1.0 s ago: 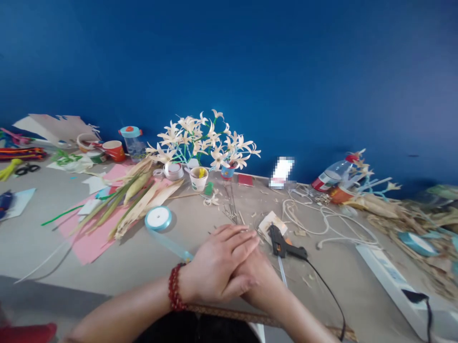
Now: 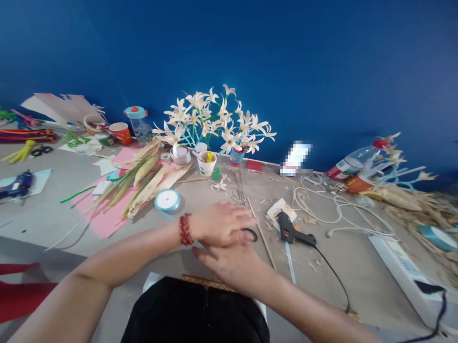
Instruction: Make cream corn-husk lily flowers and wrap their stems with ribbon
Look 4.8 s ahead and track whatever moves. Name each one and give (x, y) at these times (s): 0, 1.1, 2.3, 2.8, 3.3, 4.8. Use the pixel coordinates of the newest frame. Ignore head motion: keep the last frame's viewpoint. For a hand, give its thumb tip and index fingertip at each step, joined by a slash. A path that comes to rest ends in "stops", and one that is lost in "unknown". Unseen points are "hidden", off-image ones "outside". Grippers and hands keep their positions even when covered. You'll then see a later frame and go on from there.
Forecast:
left hand: (255, 244)/(265, 225) (178, 211)/(183, 212) (175, 198)/(178, 197) (189, 217)/(195, 216) (194, 220)/(201, 219) (168, 205)/(174, 201)
right hand: (209, 256)/(193, 248) (257, 248)/(245, 235) (277, 252)/(268, 249) (325, 223)/(320, 222) unknown

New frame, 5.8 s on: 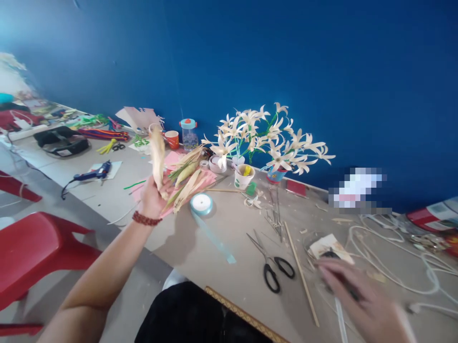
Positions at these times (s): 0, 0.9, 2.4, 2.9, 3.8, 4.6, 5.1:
wide cream corn husk: (157, 157) (244, 247) (250, 258) (253, 260) (252, 259) (215, 273) (200, 184)
narrow corn husk strip: hidden hidden hidden hidden hidden (292, 273) (326, 288)
left hand: (164, 171)/(171, 181) (247, 254)/(245, 268) (253, 270)/(249, 269) (257, 274)/(254, 272) (256, 274)/(251, 274) (203, 293)/(198, 289) (200, 191)/(198, 188)
right hand: (323, 273)/(317, 267) (252, 268)/(253, 285) (257, 272)/(254, 283) (257, 277)/(259, 286) (257, 277)/(260, 288) (338, 286)/(337, 285) (322, 292)/(319, 297)

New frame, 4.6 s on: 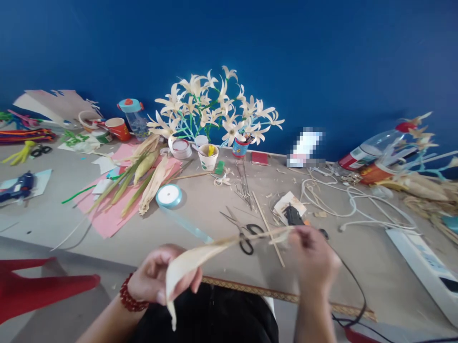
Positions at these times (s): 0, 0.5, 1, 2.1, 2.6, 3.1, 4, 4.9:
wide cream corn husk: (186, 264) (164, 176) (180, 171) (174, 176) stops
narrow corn husk strip: (261, 235) (286, 240) (260, 245) (198, 261) (208, 264) (218, 265) (225, 267) outside
black-handled scissors: (243, 230) (243, 230) (243, 230) (248, 239) (262, 255) (273, 232) (261, 279) outside
left hand: (166, 295)/(167, 289) (161, 184)/(160, 180) (175, 177)/(180, 169) (225, 232)/(226, 233) (234, 236)/(234, 235) (244, 246)/(238, 255) (252, 254)/(250, 261) outside
right hand: (296, 234)/(295, 233) (284, 245)/(282, 249) (256, 244)/(256, 255) (257, 248)/(257, 245) (250, 260)/(250, 258) (256, 238)/(262, 239) (257, 288)/(257, 290) outside/(327, 314)

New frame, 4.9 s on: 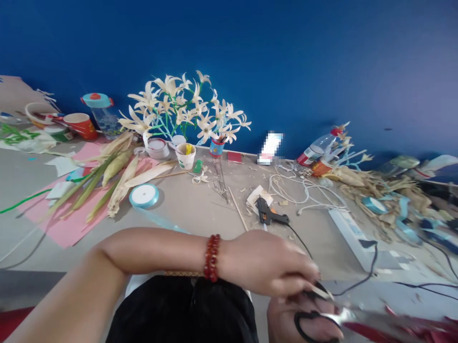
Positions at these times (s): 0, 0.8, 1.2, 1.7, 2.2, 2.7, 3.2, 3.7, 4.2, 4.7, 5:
narrow corn husk strip: (308, 289) (189, 240) (203, 229) (189, 214) (206, 214) (203, 204) (208, 201) (215, 195) (231, 204) stops
black-handled scissors: (336, 317) (237, 219) (238, 212) (220, 227) stops
thin wooden stick: (240, 213) (240, 213) (240, 213) (240, 213) (240, 213) (240, 213) (239, 200) (244, 201) (211, 200) stops
left hand: (310, 289)/(305, 294) (216, 225)/(213, 229) (212, 227)/(208, 230) (193, 213)/(193, 215) (202, 206)/(200, 210) (206, 201)/(203, 205) (196, 204)/(194, 211) (203, 207)/(203, 210) (212, 211)/(212, 217) stops
right hand: (326, 314)/(284, 275) (216, 231)/(226, 221) (219, 219)/(227, 215) (225, 234)/(229, 232) (221, 226)/(224, 228) (208, 210)/(211, 217) (240, 211)/(238, 215) (247, 211)/(246, 207) (217, 213)/(214, 225) (216, 210)/(215, 225) (215, 210)/(217, 226)

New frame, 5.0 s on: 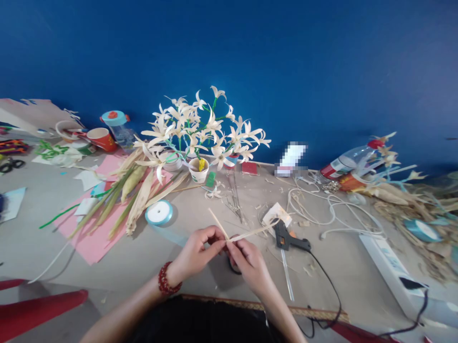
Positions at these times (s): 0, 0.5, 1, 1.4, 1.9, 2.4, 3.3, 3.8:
narrow corn husk strip: (247, 234) (243, 232) (235, 243) (246, 234) (236, 240) (238, 239) (226, 239) (236, 232)
thin wooden stick: (226, 237) (224, 238) (235, 240) (223, 237) (229, 240) (267, 238) (227, 242) (224, 242)
left hand: (226, 240)/(224, 248) (226, 242)/(224, 251) (217, 238)/(214, 247) (221, 240)/(220, 249) (220, 241)/(217, 249) (212, 235)/(209, 242) (224, 243)/(221, 248) (223, 241)/(220, 250)
right hand: (229, 241)/(231, 257) (229, 241)/(226, 256) (240, 239)/(235, 257) (226, 240)/(225, 255) (235, 241)/(228, 258) (269, 236)/(263, 255) (228, 241)/(229, 263) (225, 245)/(220, 259)

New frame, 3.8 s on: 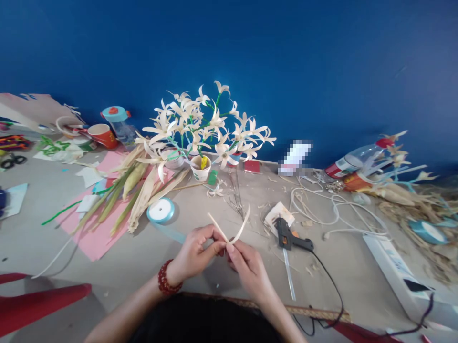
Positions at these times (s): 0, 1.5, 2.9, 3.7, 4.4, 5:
narrow corn husk strip: (240, 232) (241, 242) (234, 247) (234, 244) (239, 240) (227, 255)
thin wooden stick: (227, 241) (228, 244) (230, 248) (228, 247) (227, 250) (232, 250)
left hand: (226, 241)/(222, 249) (227, 244)/(224, 251) (227, 251)/(219, 252) (225, 255)/(221, 254) (223, 253)/(218, 254) (217, 250)/(213, 252)
right hand: (228, 245)/(223, 259) (227, 249)/(229, 267) (235, 247)/(237, 275) (230, 251)/(234, 274) (230, 251)/(235, 277) (237, 251)/(243, 278)

